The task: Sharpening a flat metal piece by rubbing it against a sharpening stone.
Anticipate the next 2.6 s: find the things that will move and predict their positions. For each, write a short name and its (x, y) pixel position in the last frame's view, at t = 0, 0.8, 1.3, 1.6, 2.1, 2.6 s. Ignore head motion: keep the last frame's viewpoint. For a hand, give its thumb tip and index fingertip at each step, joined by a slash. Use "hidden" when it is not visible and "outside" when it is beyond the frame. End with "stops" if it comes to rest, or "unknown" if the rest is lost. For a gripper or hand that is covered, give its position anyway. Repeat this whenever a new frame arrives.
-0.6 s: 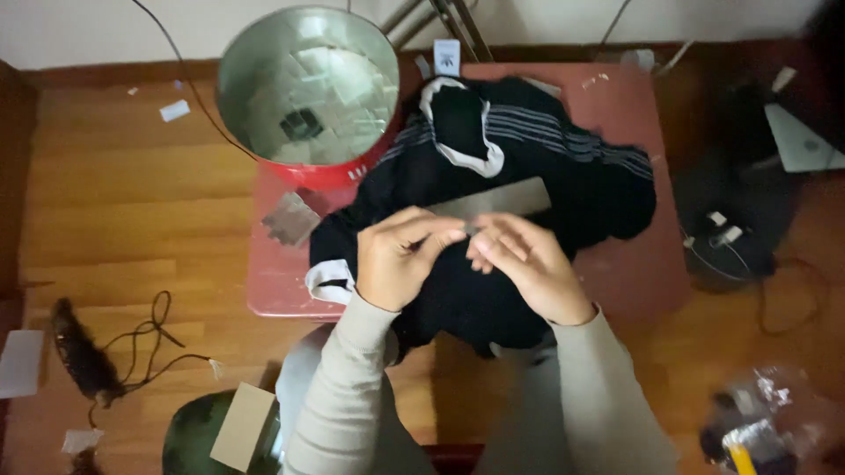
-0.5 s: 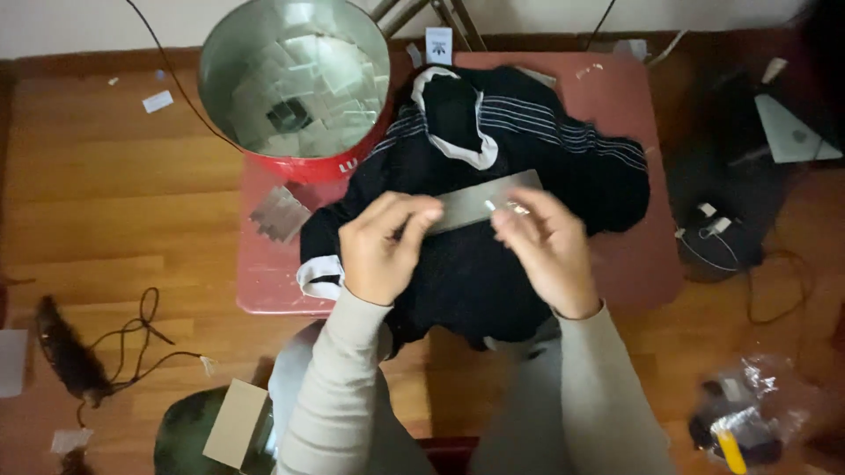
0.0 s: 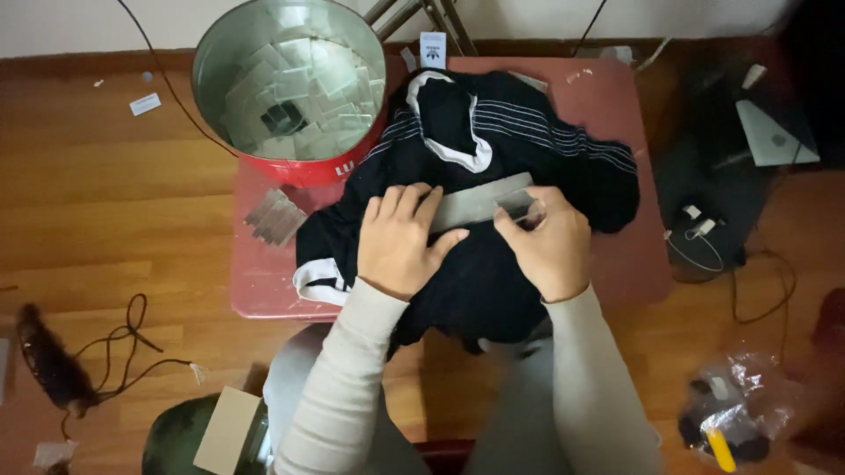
small flat metal piece: (518, 207) (518, 197) (507, 200) (502, 201) (497, 200) (493, 199)
right hand: (497, 210)/(526, 198) (495, 198)/(532, 187) (487, 201)/(524, 195) (482, 201)/(520, 195) stops

